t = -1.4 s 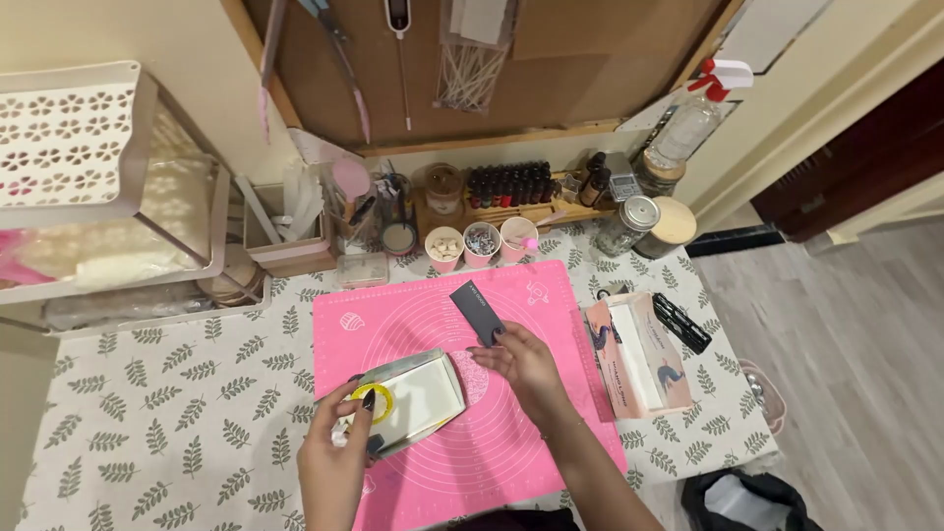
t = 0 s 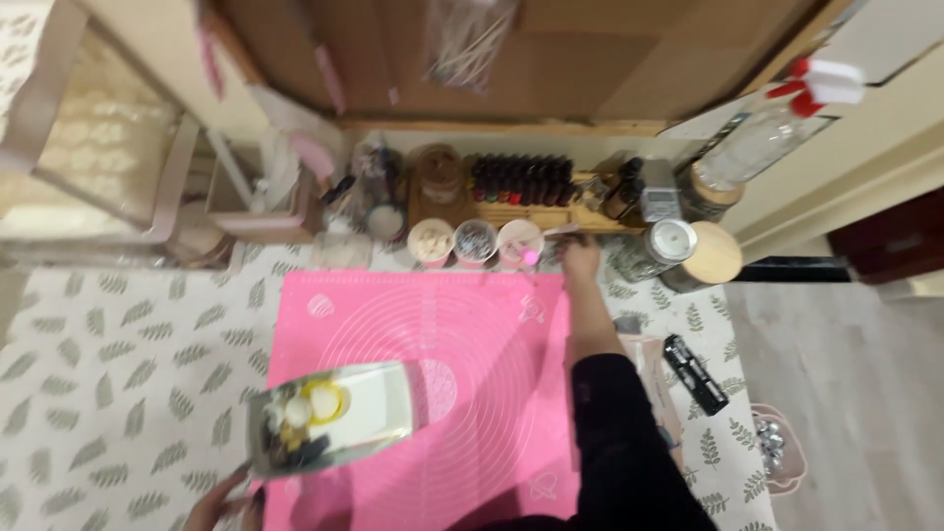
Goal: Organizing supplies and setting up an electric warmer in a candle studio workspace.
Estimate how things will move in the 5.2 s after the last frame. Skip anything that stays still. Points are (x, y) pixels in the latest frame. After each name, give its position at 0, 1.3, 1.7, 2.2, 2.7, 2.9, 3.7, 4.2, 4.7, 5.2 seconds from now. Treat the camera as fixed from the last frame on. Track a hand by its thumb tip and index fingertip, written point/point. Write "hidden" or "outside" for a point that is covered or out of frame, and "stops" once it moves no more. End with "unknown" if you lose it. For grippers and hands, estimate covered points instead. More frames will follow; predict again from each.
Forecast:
small yellow mold cup: (323, 400) (338, 388) (307, 394) (376, 260) (388, 253) stops
round white wax piece: (297, 412) (297, 412) (297, 412) (297, 412) (297, 412) (297, 412) (326, 372) (351, 263) (358, 258) (373, 259)
small crumpled white scrap: hidden hidden (196, 449) hidden hidden hidden (136, 445) (146, 450) (133, 457) (147, 447)
right hand: (571, 237)/(576, 227) (360, 376)/(364, 369) (332, 382)/(338, 375) (397, 267)/(402, 265) (387, 271)/(398, 263) (332, 352)/(345, 353) (342, 366)/(338, 359) (352, 268)/(369, 256) (358, 271)/(378, 246) (371, 271)/(400, 267)

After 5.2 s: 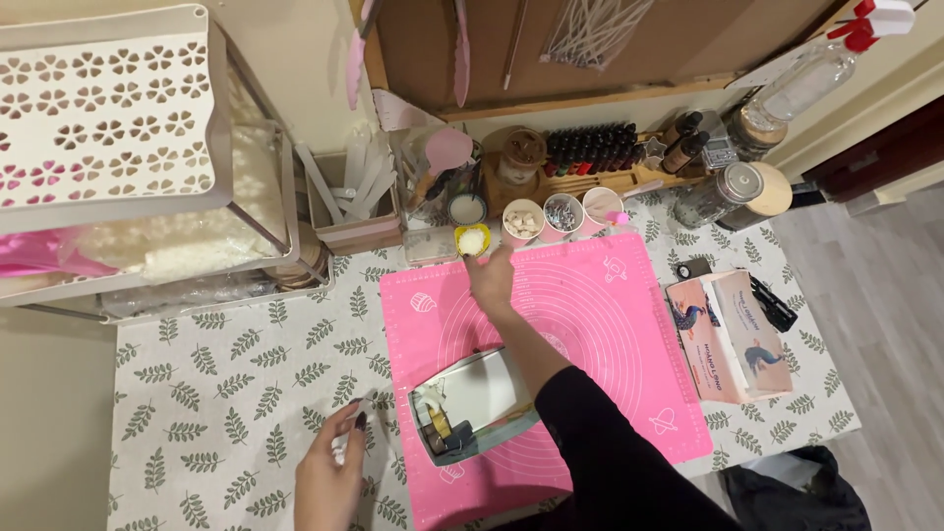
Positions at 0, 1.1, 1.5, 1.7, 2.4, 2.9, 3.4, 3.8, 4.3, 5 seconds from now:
pink silicone mat: (537, 375) (537, 375) (537, 375) (530, 356) (538, 352) (546, 354) (551, 352) (546, 366) (542, 366) (533, 356)
clear plastic case: (429, 245) (429, 245) (429, 245) (429, 245) (429, 245) (429, 245) (429, 245) (429, 245) (429, 245) (413, 226)
small crumpled white scrap: (339, 447) (355, 437) (362, 454) (376, 465) (410, 493) (427, 494) (436, 490) (412, 519) outside (299, 450)
left hand: (359, 429)/(353, 404) (374, 417)/(367, 400) (376, 438)/(372, 435) (398, 452)/(390, 446) (437, 483)/(415, 479) (442, 487)/(423, 493) (446, 472)/(419, 479) (433, 489)/(424, 499) (413, 516)/(392, 529) (314, 428)/(300, 418)
right hand: (469, 254)/(492, 246) (496, 251)/(491, 266) (556, 279)/(551, 281) (648, 374)/(666, 375) (691, 425)/(698, 422) (693, 423)/(688, 429) (696, 423)/(695, 431) (695, 433)/(691, 437) (691, 442)/(699, 444) (428, 230)/(420, 206)

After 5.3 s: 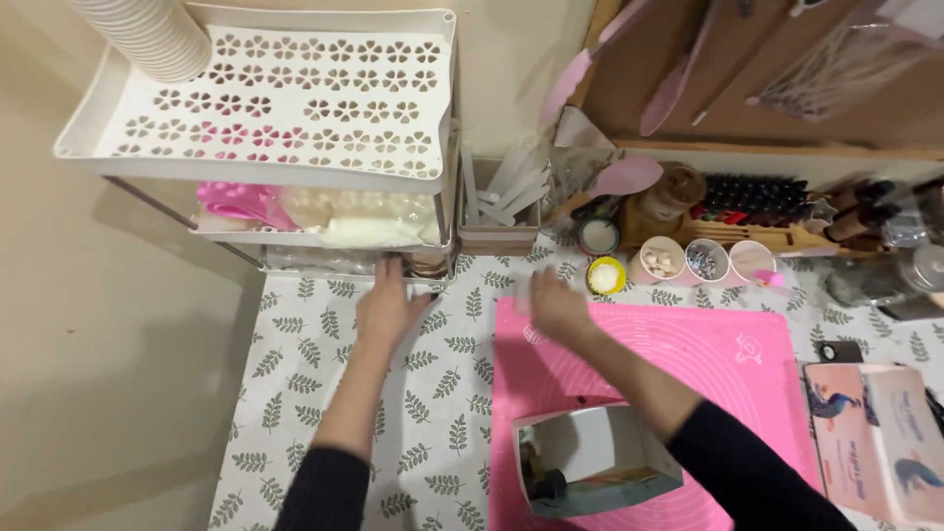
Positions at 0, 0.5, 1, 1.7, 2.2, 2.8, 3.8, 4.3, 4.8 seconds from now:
clear plastic case: (525, 295) (514, 359) (511, 355) (426, 333) (436, 325) stops
round wood slice: hidden hidden (418, 341) (348, 390) (522, 384) (579, 376) (665, 381) (644, 389) (620, 394)
paper cup with pink scoop: (751, 264) (751, 264) (751, 264) (751, 264) (751, 264) (751, 264) (847, 283) (854, 288) (854, 288)
paper cup of metal wick tabs: (706, 263) (706, 263) (706, 263) (706, 263) (706, 263) (706, 263) (706, 263) (706, 263) (769, 280)
small crumpled white scrap: (403, 456) (402, 430) (401, 403) (331, 435) (491, 415) (507, 410) hidden hidden hidden
left hand: (429, 296)/(396, 258) (457, 292)/(443, 249) (399, 359)/(425, 346) (374, 424)/(341, 379) (531, 437)/(500, 344) (541, 403)/(530, 393) (650, 407)/(629, 417) (627, 417)/(610, 426) (607, 424)/(584, 428)
right hand: (541, 317)/(541, 276) (534, 389)/(529, 334) (524, 386)/(523, 333) (435, 350)/(431, 320) (559, 377)/(546, 380) (767, 348)/(740, 346) (836, 289)/(810, 300) (759, 306)/(752, 308) (772, 287)/(767, 283)

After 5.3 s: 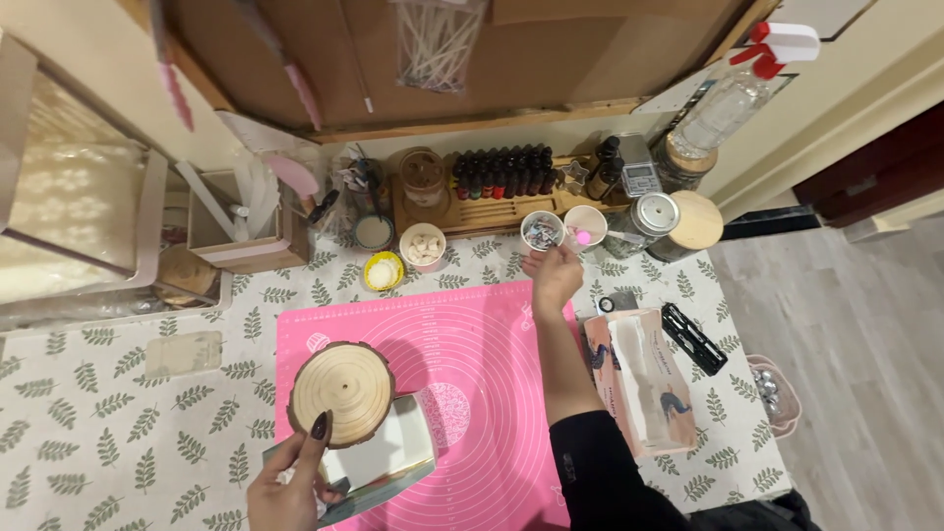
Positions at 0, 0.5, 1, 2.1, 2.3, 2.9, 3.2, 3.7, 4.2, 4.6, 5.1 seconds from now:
round wood slice: (341, 394) (331, 390) (440, 298) (429, 278) stops
paper cup of cream pieces: (422, 246) (422, 246) (519, 274) (545, 278) (507, 260) (501, 239) stops
white star-shaped wax piece: hidden hidden (302, 456) (302, 456) (302, 456) (302, 456) (302, 456) (335, 449) hidden hidden hidden
small crumpled white scrap: hidden hidden (418, 360) (437, 333) (426, 349) (310, 440) (232, 500) (206, 504) (191, 509) (179, 528) (178, 527)
left hand: (322, 431)/(324, 436) (304, 432)/(316, 437) (426, 321)/(430, 323) (433, 305)/(413, 289) (427, 318)/(418, 304) (221, 492)/(236, 468) (246, 482)/(246, 461) (225, 484)/(228, 454) (212, 497)/(215, 464) (198, 509)/(198, 480) (197, 508)/(198, 478)
right hand: (553, 247)/(550, 242) (453, 243)/(461, 239) (543, 273)/(541, 285) (571, 274)/(567, 280) (526, 266)/(518, 274) (470, 298)/(484, 293) (315, 475)/(333, 448) (341, 436)/(345, 430) (390, 269)/(399, 263) (369, 289)/(395, 253) (362, 291)/(380, 259)

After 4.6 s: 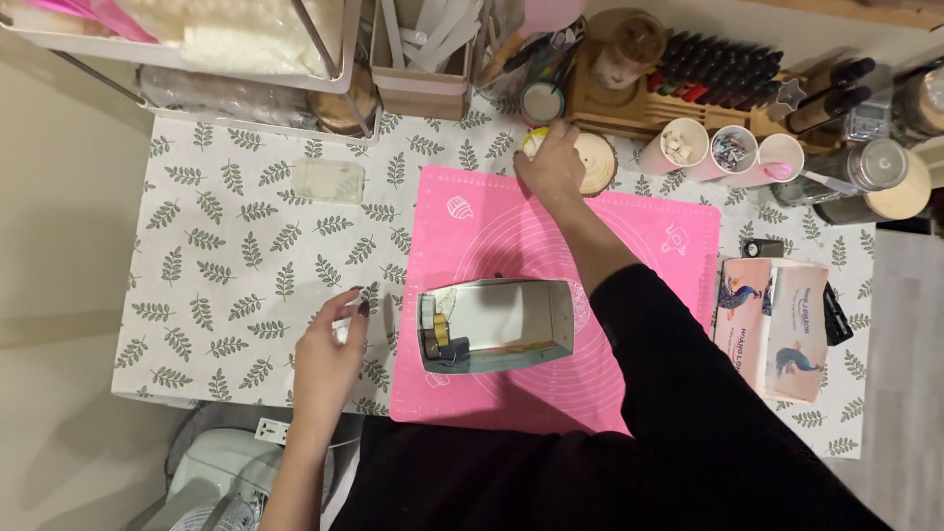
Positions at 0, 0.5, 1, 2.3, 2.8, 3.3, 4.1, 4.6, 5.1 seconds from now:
small white wax piece: (445, 301) (445, 301) (445, 301) (451, 295) (505, 210) (510, 188) (517, 158) stops
yellow dye block: (441, 329) (441, 329) (441, 329) (441, 329) (441, 329) (441, 329) (462, 326) (518, 279) (590, 216)
dark blue dye block: (456, 348) (456, 348) (456, 348) (456, 348) (456, 348) (456, 348) (456, 348) (450, 342) (560, 224)
small crumpled white scrap: (341, 329) (340, 328) (375, 324) (379, 315) (366, 319) (354, 319) (397, 337) (398, 341) (393, 333)
left hand: (360, 318)/(355, 293) (360, 316)/(355, 290) (390, 311)/(387, 282) (398, 303)/(394, 282) (387, 305)/(380, 281) (375, 309)/(368, 286) (418, 324)/(405, 295) (417, 327)/(407, 300) (413, 323)/(401, 292)
right hand: (519, 155)/(557, 122) (510, 155)/(539, 124) (492, 152)/(507, 122) (448, 303)/(463, 306) (524, 219)/(516, 218) (532, 141)/(535, 142) (473, 333)/(468, 318) (462, 357)/(448, 324) (557, 237)/(562, 219)

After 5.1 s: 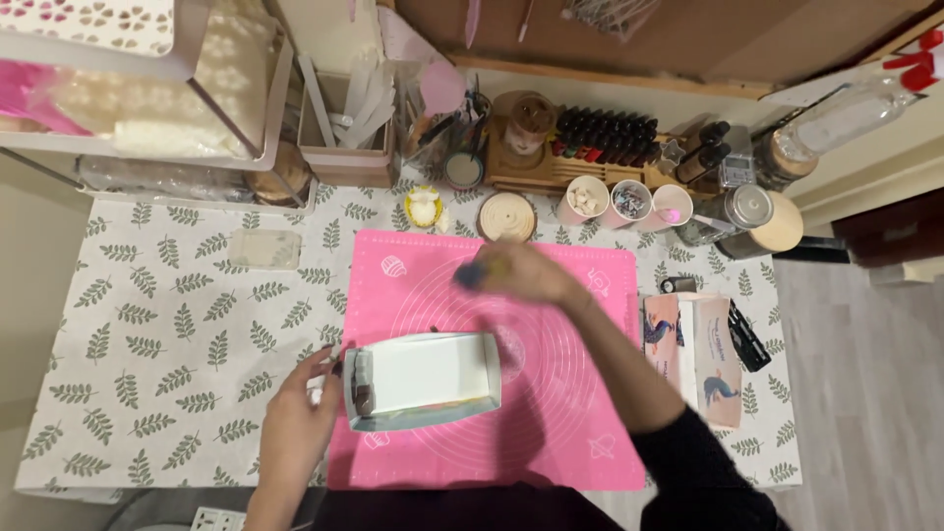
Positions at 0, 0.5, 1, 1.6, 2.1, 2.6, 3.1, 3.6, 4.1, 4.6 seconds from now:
yellow dye block: (496, 267) (508, 228) (516, 200) stops
dark blue dye block: (470, 276) (497, 197) stops
brown dye block: (363, 398) (363, 398) (363, 398) (363, 398) (369, 392) (453, 295) (493, 219) stops
left hand: (334, 378)/(325, 349) (334, 378)/(326, 353) (332, 387)/(320, 360) (335, 379)/(334, 358) (331, 378)/(329, 359) (329, 383)/(329, 364) (329, 390)/(327, 370) (340, 380)/(339, 364) stops
right hand: (469, 288)/(476, 271) (496, 209)/(502, 186) (517, 207)/(514, 185) (392, 394)/(398, 359) (369, 402)/(374, 344) (468, 301)/(465, 285) (495, 223)/(507, 203) (374, 392)/(382, 357) (368, 387)/(370, 350) (372, 384)/(377, 359)

